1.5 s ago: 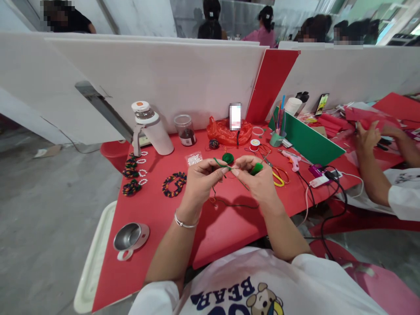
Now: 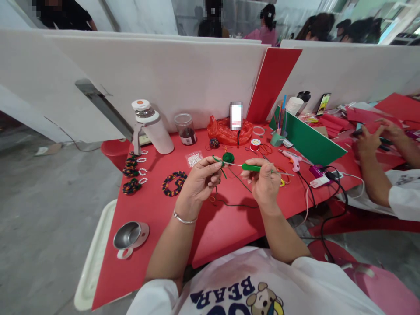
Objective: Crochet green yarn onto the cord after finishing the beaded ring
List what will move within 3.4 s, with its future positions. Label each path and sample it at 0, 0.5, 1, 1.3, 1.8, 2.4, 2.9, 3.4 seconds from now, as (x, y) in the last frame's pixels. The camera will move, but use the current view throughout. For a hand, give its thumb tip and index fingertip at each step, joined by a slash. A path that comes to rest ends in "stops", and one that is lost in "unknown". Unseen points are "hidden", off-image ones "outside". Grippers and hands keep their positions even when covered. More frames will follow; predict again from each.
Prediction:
left hand: (225, 166)/(218, 162) (225, 166)/(218, 163) (226, 165)/(220, 164) (226, 166)/(222, 162) (229, 167)/(225, 153) (225, 162)/(218, 152) (226, 162)/(222, 155) (228, 164)/(224, 158)
right hand: (266, 162)/(246, 163) (264, 162)/(246, 163) (254, 164)/(244, 164) (247, 165)/(240, 162) (246, 164)/(240, 163) (252, 164)/(244, 162) (242, 165)/(232, 168) (231, 165)/(226, 165)

